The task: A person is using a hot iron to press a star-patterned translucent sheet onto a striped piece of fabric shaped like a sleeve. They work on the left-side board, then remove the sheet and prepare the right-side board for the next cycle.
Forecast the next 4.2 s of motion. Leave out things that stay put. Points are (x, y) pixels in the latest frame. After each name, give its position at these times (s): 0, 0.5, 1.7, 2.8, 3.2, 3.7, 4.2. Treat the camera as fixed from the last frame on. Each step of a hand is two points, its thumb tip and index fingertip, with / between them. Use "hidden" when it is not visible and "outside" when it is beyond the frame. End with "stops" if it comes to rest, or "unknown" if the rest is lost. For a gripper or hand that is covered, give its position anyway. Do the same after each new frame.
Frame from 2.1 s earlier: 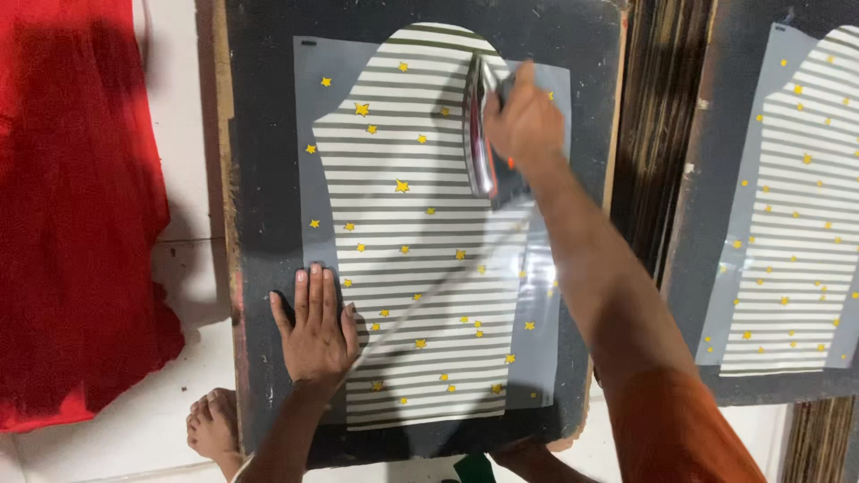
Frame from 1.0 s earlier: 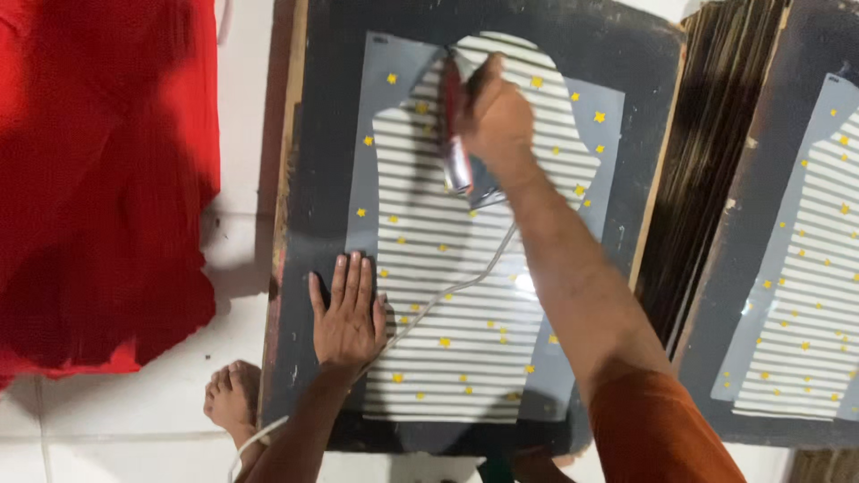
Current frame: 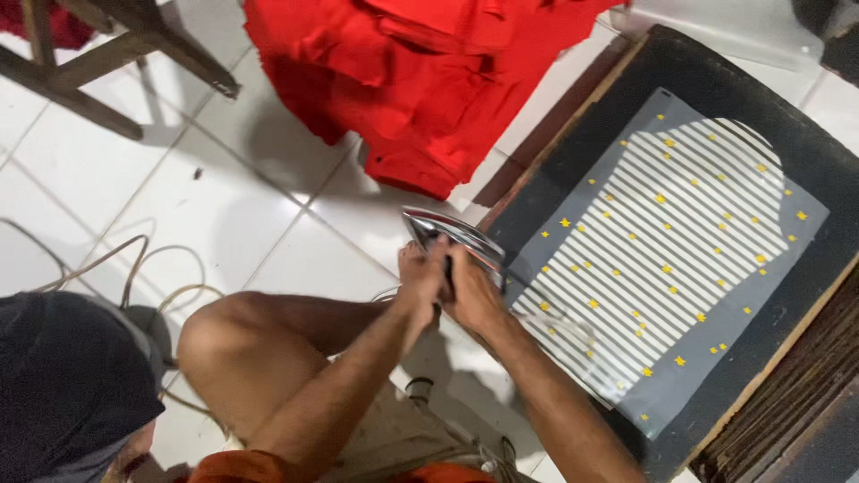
electric clothes iron: (454, 247) (200, 125) (241, 178) stops
black board with striped sleeve and star sheet: (664, 255) (664, 255) (637, 247) (839, 377) outside outside outside
left hand: (445, 237)/(439, 253) (219, 169)/(206, 163) (345, 217)/(354, 210) (518, 225)/(510, 233) (804, 367)/(784, 370) (773, 408)/(765, 402) (621, 63)/outside
right hand: (446, 304)/(449, 262) (622, 348)/(642, 343) (661, 448)/(678, 460) outside outside outside (472, 294)/(474, 286)

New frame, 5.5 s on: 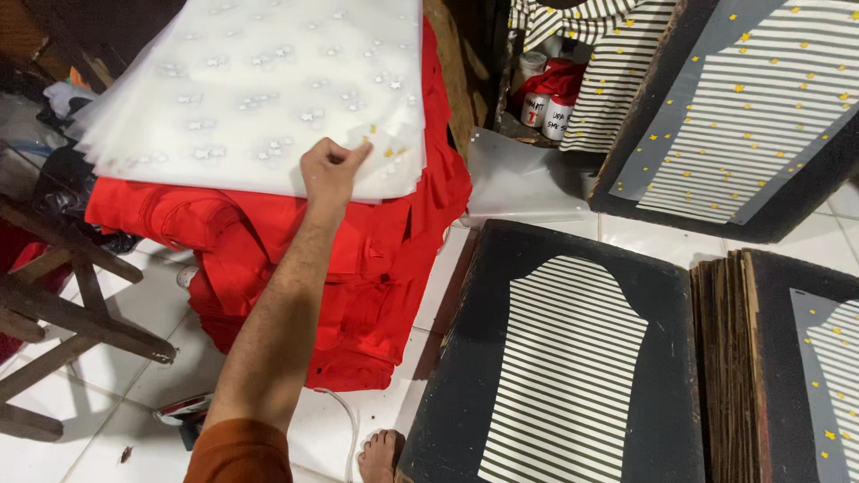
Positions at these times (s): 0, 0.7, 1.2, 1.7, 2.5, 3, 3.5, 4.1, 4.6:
translucent star-patterned sheet: (275, 94) (292, 72) (726, 386) (838, 263) (625, 305) (590, 344) (594, 352) (598, 352) (592, 355)
left hand: (369, 149)/(348, 168) (383, 62)/(370, 50) unknown
right hand: (357, 454)/(373, 446) (439, 479)/outside (683, 429)/(715, 330) outside (723, 431)/(743, 406) (649, 482)/(661, 464) outside outside outside

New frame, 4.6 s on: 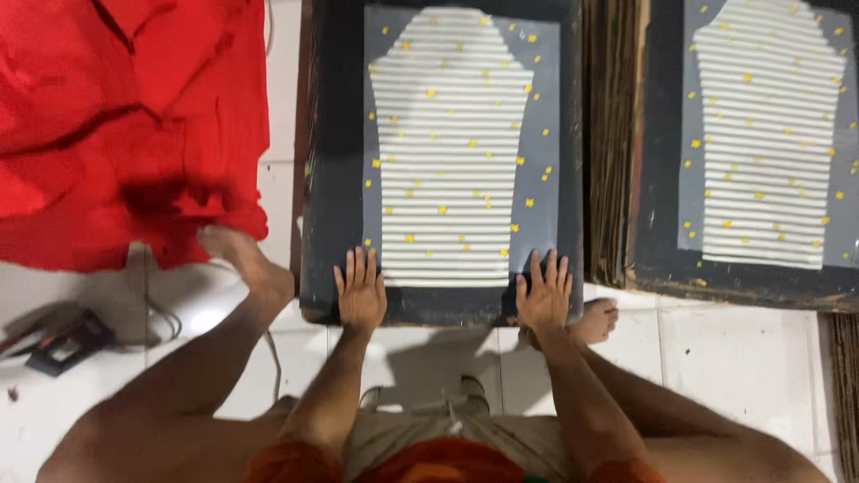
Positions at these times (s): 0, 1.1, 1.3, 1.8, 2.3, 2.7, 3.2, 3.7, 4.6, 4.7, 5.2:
translucent star-patterned sheet: (459, 141) (456, 159) (456, 158) (455, 151) (453, 146) (453, 148) (457, 146) (456, 153) (460, 140) stops
right hand: (520, 282)/(537, 255) (522, 296)/(535, 272) (521, 297)/(532, 273) (521, 298)/(533, 273) (520, 297)/(533, 272) (519, 297)/(534, 271) (515, 292)/(533, 268) stops

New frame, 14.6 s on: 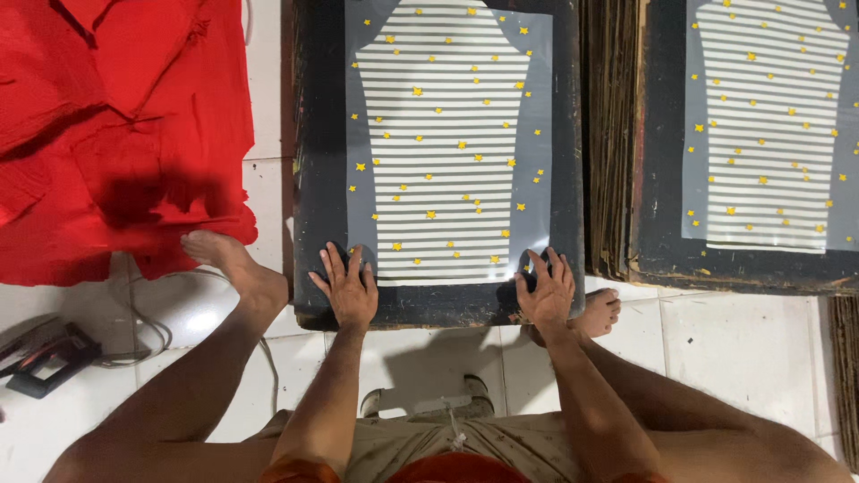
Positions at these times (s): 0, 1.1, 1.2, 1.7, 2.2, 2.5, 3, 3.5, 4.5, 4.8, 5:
electric clothes iron: (48, 356) (48, 356) (48, 356) (48, 362) (1, 259) (317, 172) (409, 221) (414, 227) (408, 228) (398, 221) (415, 223)
left hand: (369, 271)/(361, 250) outside outside (7, 374)/(6, 389) outside (230, 272)/(233, 307) (371, 295)/(364, 291) (380, 290)/(377, 293) (371, 265)/(380, 231) (362, 271)/(374, 237) (381, 276)/(373, 234)
right hand: (517, 283)/(530, 258) (553, 236)/(559, 236) (551, 225)/(566, 231) (519, 259)/(525, 249) (95, 408)/outside (305, 250)/(325, 172) (390, 209)/(394, 192) (393, 204)/(400, 182) (388, 205)/(398, 192) (383, 205)/(393, 192) (404, 206)/(413, 195)

